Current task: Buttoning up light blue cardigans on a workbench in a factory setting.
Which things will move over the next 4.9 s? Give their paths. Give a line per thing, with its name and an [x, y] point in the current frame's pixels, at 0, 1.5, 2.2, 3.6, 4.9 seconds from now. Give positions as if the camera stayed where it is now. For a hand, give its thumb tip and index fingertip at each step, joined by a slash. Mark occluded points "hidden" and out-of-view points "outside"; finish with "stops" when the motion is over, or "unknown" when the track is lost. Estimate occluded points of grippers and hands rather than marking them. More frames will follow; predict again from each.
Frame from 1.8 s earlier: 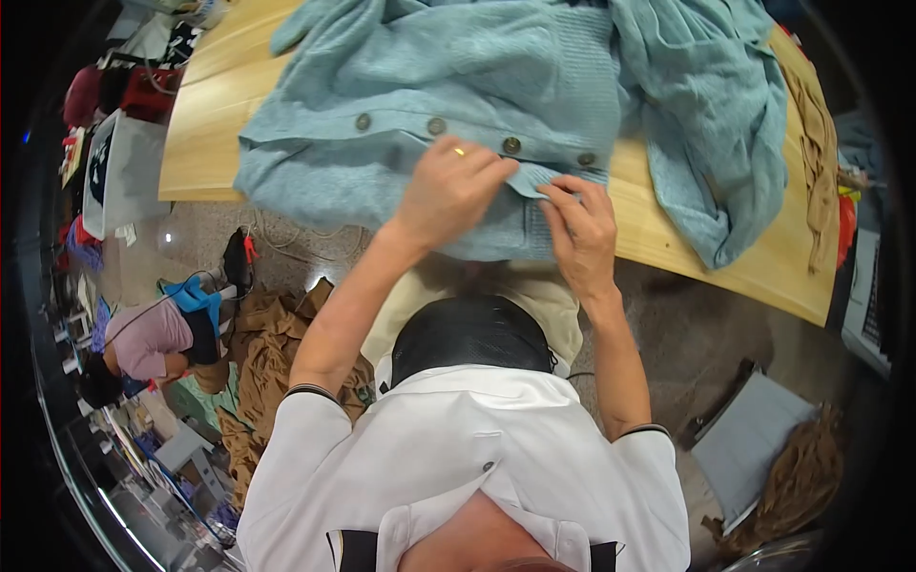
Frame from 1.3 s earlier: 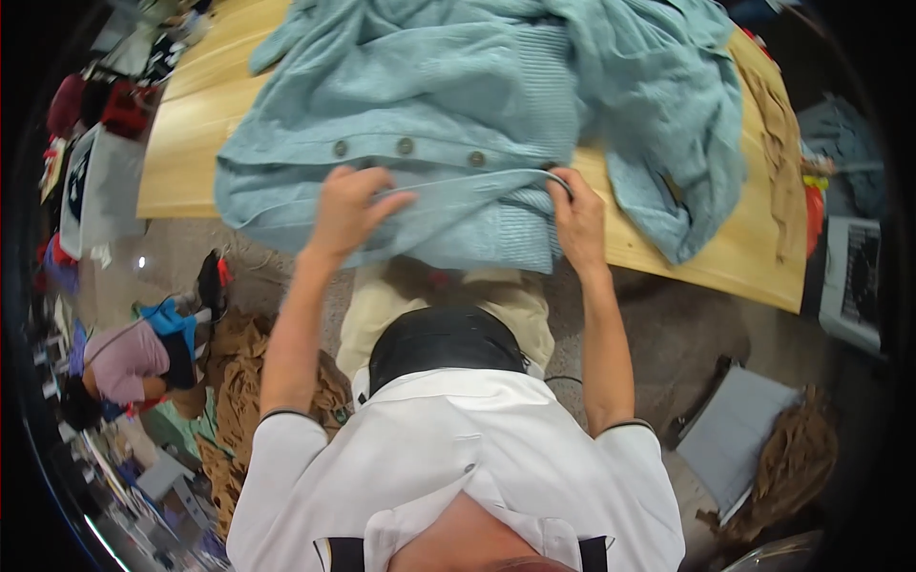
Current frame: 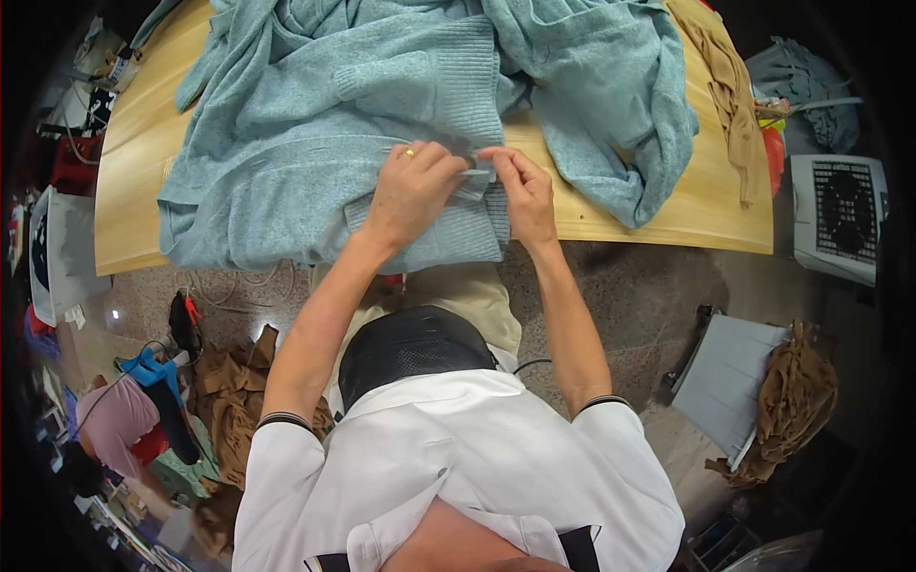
light blue cardigan: [351, 136] [324, 129] [323, 135] [320, 141] [310, 148]
left hand: [456, 181]/[460, 169] [456, 181]/[455, 165] [456, 188]/[452, 165] [392, 183]/[401, 167] [396, 170]/[400, 154]
right hand: [490, 160]/[483, 160] [468, 165]/[468, 160] [470, 175]/[465, 165] [420, 160]/[421, 142] [422, 162]/[418, 148]

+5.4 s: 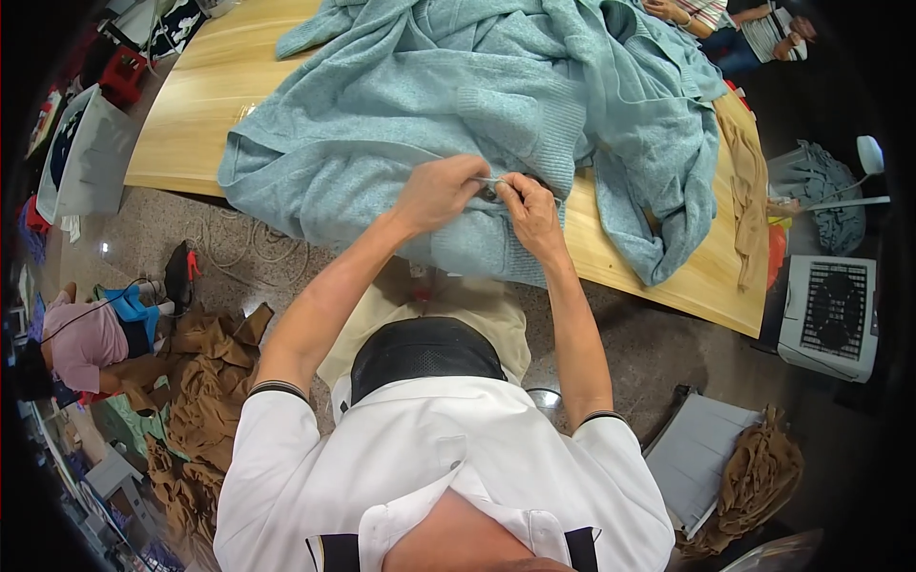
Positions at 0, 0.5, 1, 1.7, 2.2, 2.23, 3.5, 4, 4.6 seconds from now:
light blue cardigan: [408, 143] [408, 136] [399, 140] [401, 128] [406, 126] [405, 125] [405, 131] [396, 129] [393, 123]
left hand: [478, 186]/[481, 173] [414, 180]/[430, 166] [406, 177]/[413, 165] [414, 178]/[420, 167] [411, 172]/[417, 150] [411, 173]/[416, 151] [404, 168]/[404, 162] [357, 195]/[364, 177] [364, 173]/[370, 161]
right hand: [500, 185]/[501, 184] [479, 184]/[481, 167] [430, 157]/[432, 150] [432, 152]/[430, 148] [430, 157]/[427, 148] [430, 161]/[425, 149] [442, 164]/[441, 158] [374, 168]/[383, 165] [380, 154]/[377, 150]

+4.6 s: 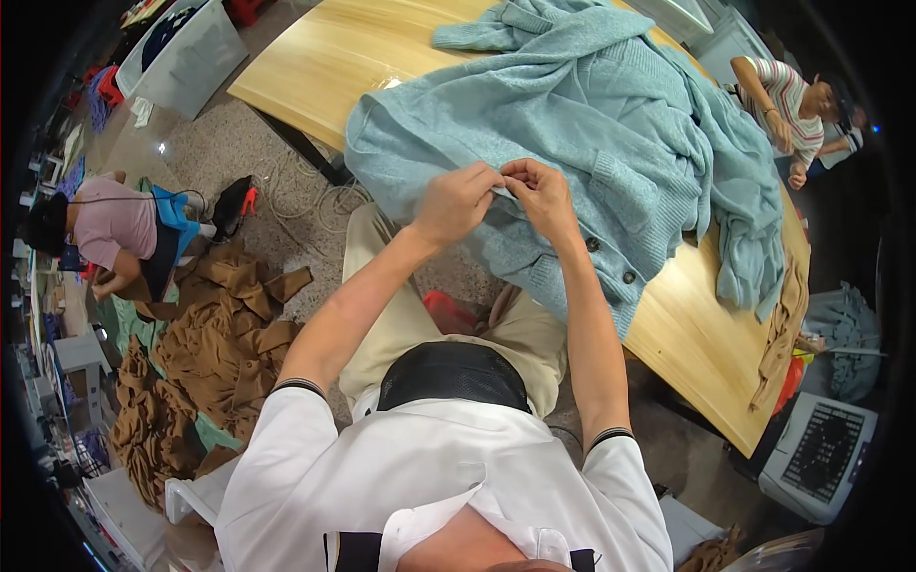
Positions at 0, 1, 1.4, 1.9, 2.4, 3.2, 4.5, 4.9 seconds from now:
light blue cardigan: [530, 157] [527, 158] [530, 163] [525, 165] [529, 169] [529, 187] [626, 365] [566, 365]
left hand: [488, 191]/[499, 183] [486, 189]/[490, 173] [478, 178]/[487, 169] [485, 177]/[488, 172] [469, 186]/[465, 161] [333, 87]/[335, 85] [561, 481]/[681, 394] [510, 385]/[534, 313]
right hand: [505, 179]/[503, 174] [504, 190]/[501, 174] [507, 188]/[501, 173] [507, 184]/[503, 176] [531, 212]/[533, 196] [657, 259]/[654, 271] [575, 342]/[618, 277] [590, 406]/[596, 337]

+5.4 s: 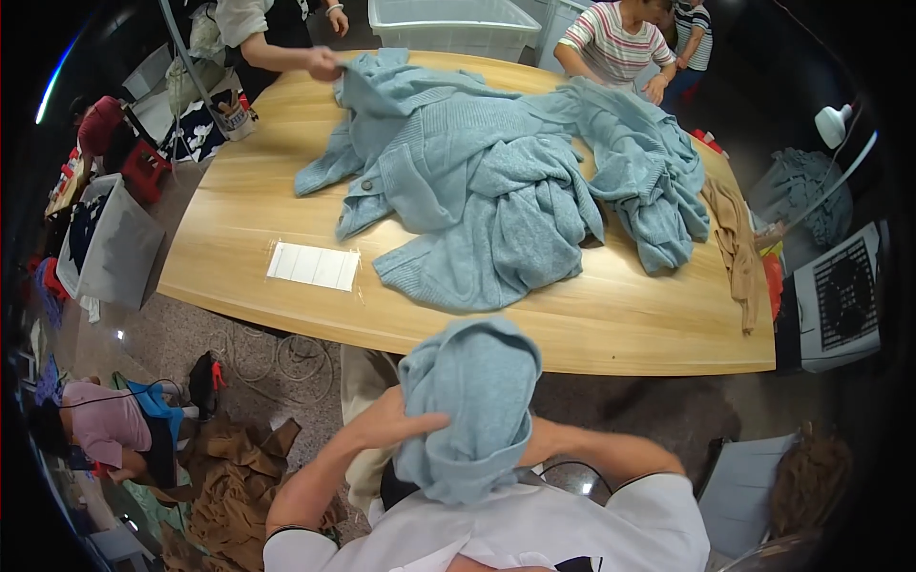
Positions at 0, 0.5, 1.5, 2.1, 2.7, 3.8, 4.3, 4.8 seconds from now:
light blue cardigan: [469, 408] outside outside hidden hidden hidden hidden hidden
light blue cardigan: [508, 229] [508, 229] [519, 215] [505, 218] [464, 169] [512, 182] [529, 203] [672, 232]
left hand: [437, 420]/[434, 379] [360, 381]/[361, 347] [434, 280]/[406, 232] [445, 291]/[424, 238] [470, 290]/[446, 252] [524, 341]/[536, 301] [486, 300]/[448, 247] [349, 223]/[405, 194]
right hand: [477, 469]/[452, 430] outside [482, 187]/[493, 174] [505, 150]/[511, 155] [599, 58]/[607, 63] [536, 225]/[516, 229] [611, 236]/[594, 217] [539, 235]/[524, 206]

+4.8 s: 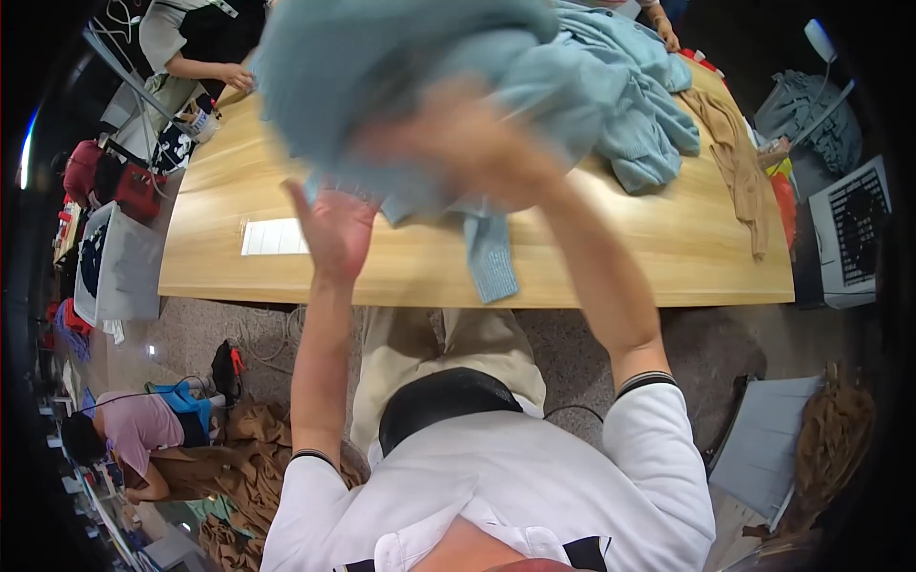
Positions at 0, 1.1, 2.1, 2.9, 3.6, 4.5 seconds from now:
light blue cardigan: [415, 79] [453, 175] [442, 230] [444, 229] [461, 230] [433, 225]
left hand: [291, 182]/[345, 145] [305, 143]/[300, 125] [357, 245]/[313, 201] [353, 286]/[369, 251] [362, 195]/[373, 162] [413, 320]/[406, 312]
right hand: [432, 151]/[418, 126] [601, 186]/[621, 203] [576, 117]/[580, 137] [548, 212]/[583, 174] [545, 307]/[546, 290] [474, 314]/[467, 300]

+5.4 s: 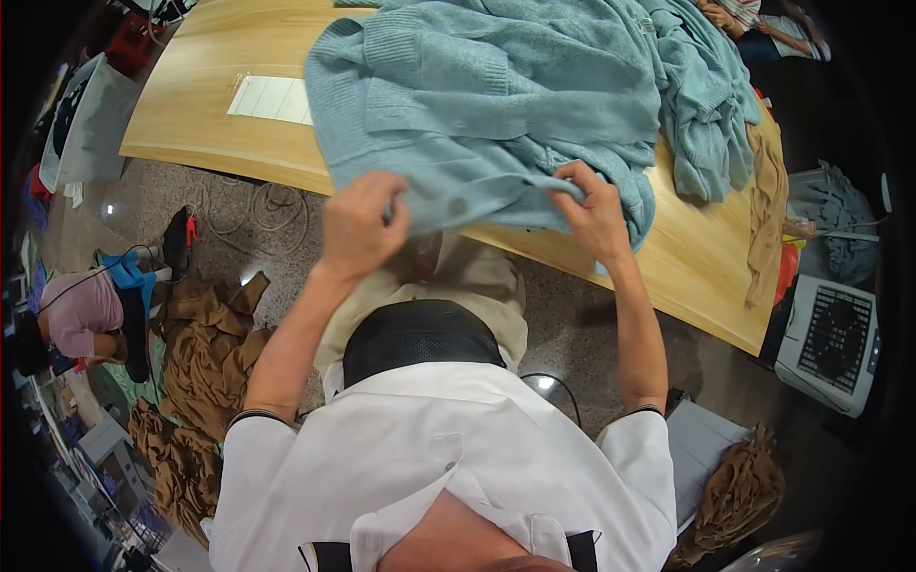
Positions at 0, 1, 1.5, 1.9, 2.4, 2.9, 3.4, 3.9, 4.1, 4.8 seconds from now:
left hand: [398, 200]/[402, 183] [434, 164]/[410, 163] [385, 141]/[389, 103] [393, 133]/[403, 120] [405, 141]/[404, 142] [394, 144]/[401, 142] [394, 161]/[392, 149] [377, 147]/[381, 135] [381, 171]/[378, 159] [449, 139]/[451, 132]
right hand: [550, 190]/[554, 181] [567, 186]/[576, 173] [406, 179]/[401, 163] [394, 185]/[395, 178] [409, 163]/[408, 153] [412, 155]/[411, 149] [410, 161]/[417, 159] [443, 167]/[440, 157] [483, 183]/[483, 176] [456, 168]/[459, 158]

